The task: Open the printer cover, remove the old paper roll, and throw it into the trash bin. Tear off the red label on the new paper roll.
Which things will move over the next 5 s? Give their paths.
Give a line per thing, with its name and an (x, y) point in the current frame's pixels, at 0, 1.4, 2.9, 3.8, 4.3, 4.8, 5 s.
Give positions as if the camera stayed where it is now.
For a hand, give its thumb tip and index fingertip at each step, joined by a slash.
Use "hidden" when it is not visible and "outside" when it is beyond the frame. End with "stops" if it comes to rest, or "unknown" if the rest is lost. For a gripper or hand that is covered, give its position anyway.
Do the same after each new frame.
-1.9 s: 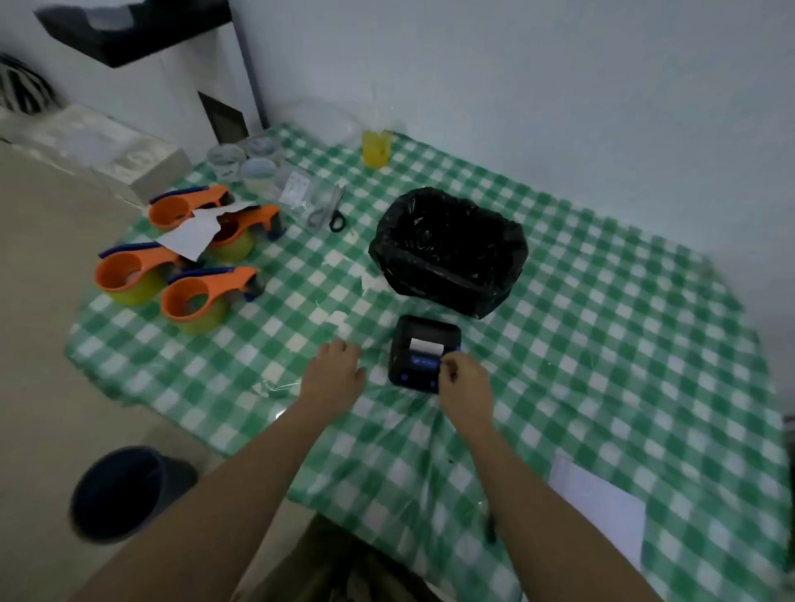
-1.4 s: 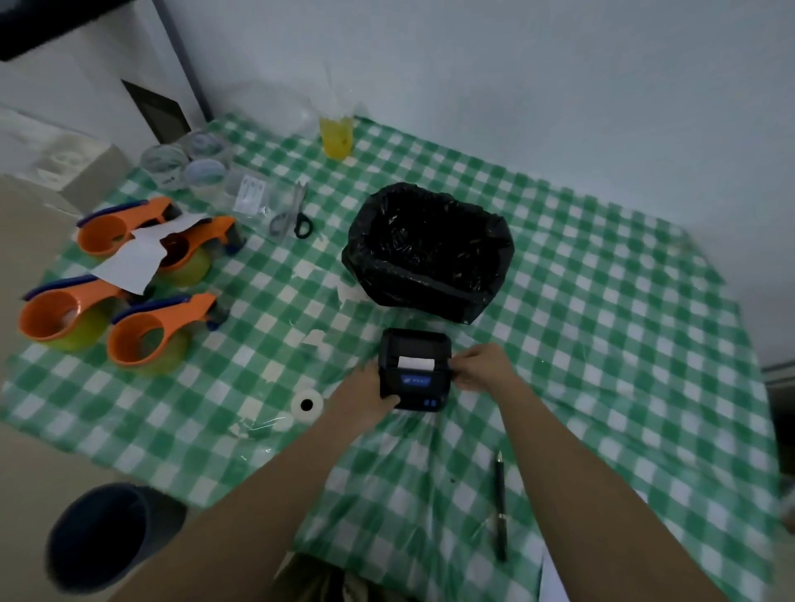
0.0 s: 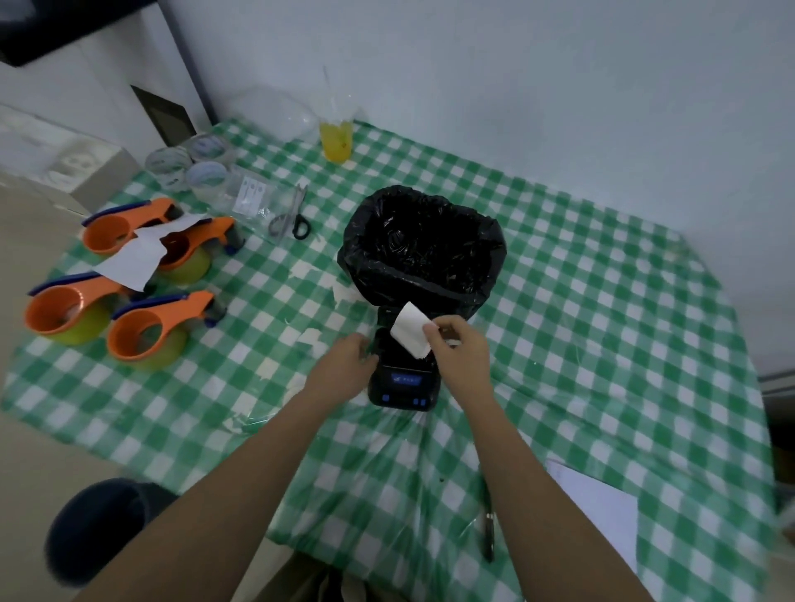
small, nearly used-up paper roll: (412, 330) (426, 270) stops
full white paper roll: hidden (331, 372) (383, 344) (399, 336) (411, 333) (405, 330) (401, 331)
red-bordered sticker label: hidden (341, 368) (378, 320) (392, 313) (408, 308) stops
left hand: (376, 353)/(365, 341) (328, 382)/(330, 355) (371, 322)/(376, 319) (380, 316)/(379, 323) (394, 309)/(396, 313) stops
right hand: (428, 325)/(426, 330) (379, 358)/(368, 351) (393, 305)/(379, 317) (404, 295)/(388, 311) (420, 294)/(398, 308) (418, 295)/(397, 302) (414, 300)/(395, 305)

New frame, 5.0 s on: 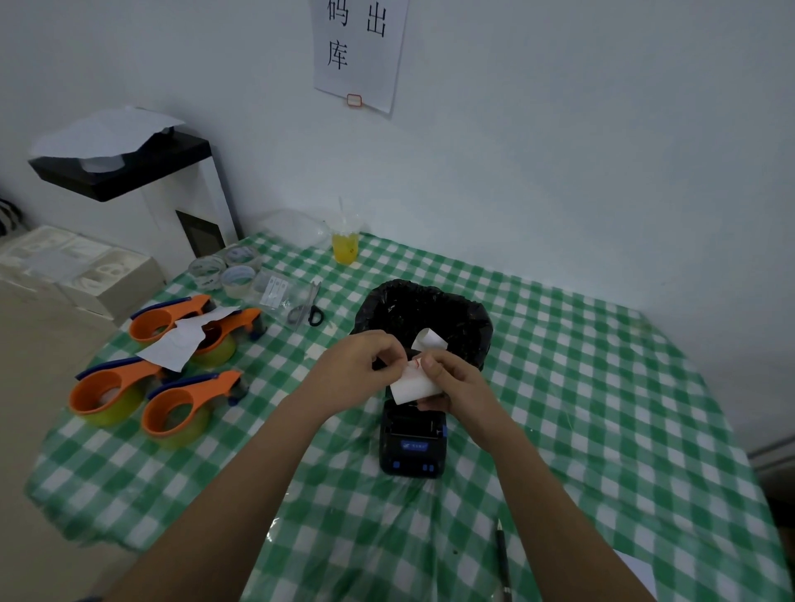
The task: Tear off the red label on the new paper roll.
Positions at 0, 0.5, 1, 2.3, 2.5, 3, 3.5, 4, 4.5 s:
full white paper roll: (414, 382) (413, 377) (413, 375) (417, 347) (416, 343) (415, 343) (407, 346) (379, 342) (387, 338)
red-bordered sticker label: (416, 364) (420, 361) (416, 355) (420, 352) (423, 350) (424, 351) (426, 343) (442, 323) (431, 333)
left hand: (404, 364)/(408, 368) (411, 358)/(411, 364) (408, 351)/(408, 357) (408, 336)/(412, 316) (413, 333)/(419, 310) (418, 333)/(420, 309) (401, 335)/(404, 316) (372, 333)/(369, 321) (378, 328)/(375, 319)
right hand: (423, 358)/(408, 364) (423, 364)/(409, 358) (424, 369)/(414, 356) (444, 334)/(437, 326) (432, 342)/(429, 335) (432, 341)/(434, 341) (436, 350)/(428, 349) (456, 324)/(449, 325) (430, 333)/(440, 337)

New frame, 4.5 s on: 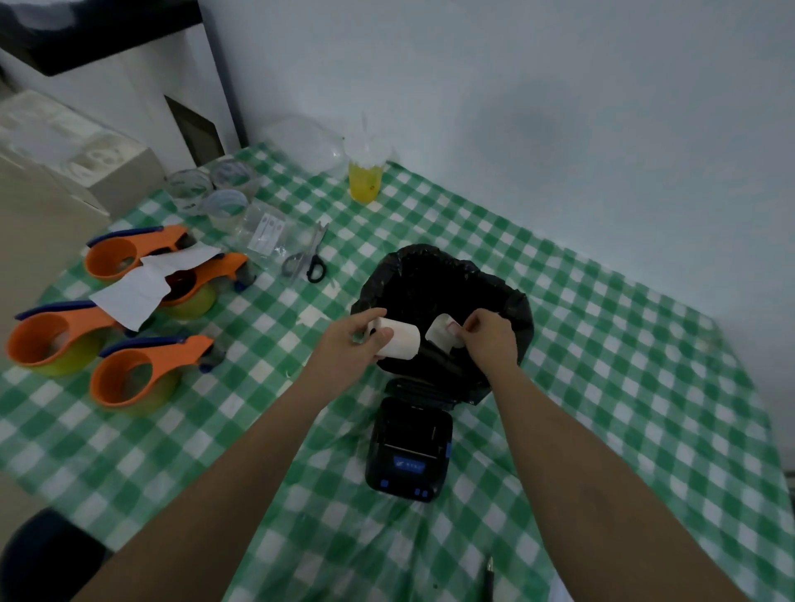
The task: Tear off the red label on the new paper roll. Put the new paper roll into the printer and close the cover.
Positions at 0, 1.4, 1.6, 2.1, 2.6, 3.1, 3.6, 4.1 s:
full white paper roll: (396, 339) (416, 428) (423, 433) (425, 437) (422, 450) (412, 429) stops
left hand: (386, 327)/(384, 308) (423, 468)/(430, 406) (417, 470)/(442, 399) (425, 462)/(422, 417) (409, 460)/(405, 409) (383, 437)/(383, 412) (381, 427)/(385, 413) (381, 412)/(387, 388)
right hand: (453, 325)/(465, 333) (450, 451)/(432, 439) (437, 455)/(447, 415) (425, 452)/(438, 409) (422, 467)/(431, 434) (416, 438)/(423, 418) (421, 444)/(423, 435) (414, 444)/(413, 448)

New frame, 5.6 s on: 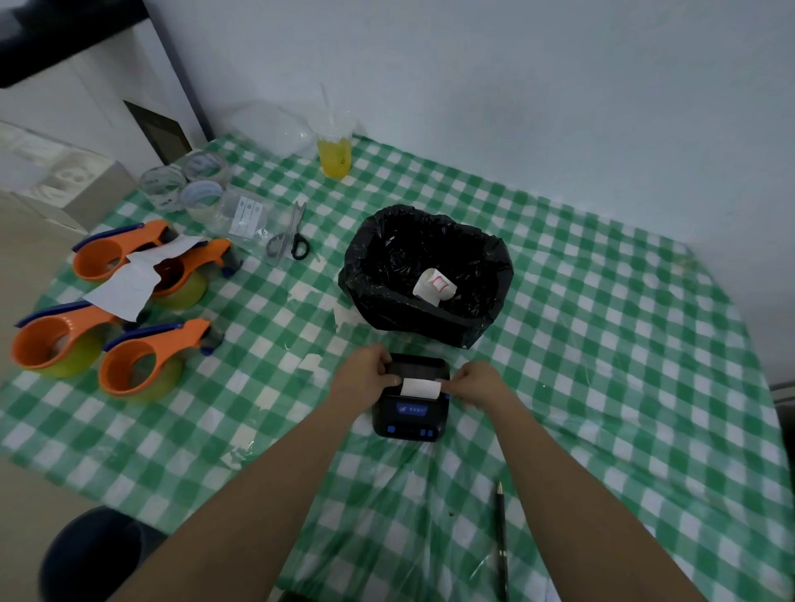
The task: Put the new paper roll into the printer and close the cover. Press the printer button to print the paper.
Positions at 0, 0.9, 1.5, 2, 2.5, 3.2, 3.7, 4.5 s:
left hand: (397, 379)/(388, 367) (381, 421)/(372, 385) (392, 433)/(385, 389) (391, 433)/(385, 393) (391, 434)/(384, 395) stops
right hand: (434, 383)/(461, 390) (454, 415)/(449, 402) (450, 439)/(446, 402) (449, 443)/(447, 403) (446, 442)/(448, 403) stops

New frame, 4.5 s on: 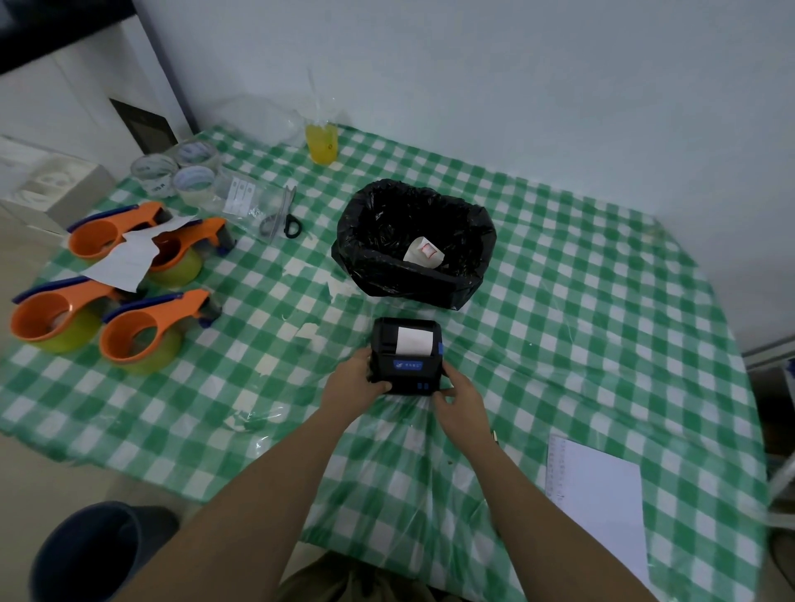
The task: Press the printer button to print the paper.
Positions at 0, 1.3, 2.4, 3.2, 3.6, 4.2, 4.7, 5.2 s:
left hand: (388, 387)/(377, 355) (373, 377)/(361, 353) (370, 376)/(365, 361) (365, 364)/(366, 354) stops
right hand: (437, 391)/(441, 356) (428, 384)/(442, 362) (429, 388)/(441, 364) (439, 377)/(443, 363) stops

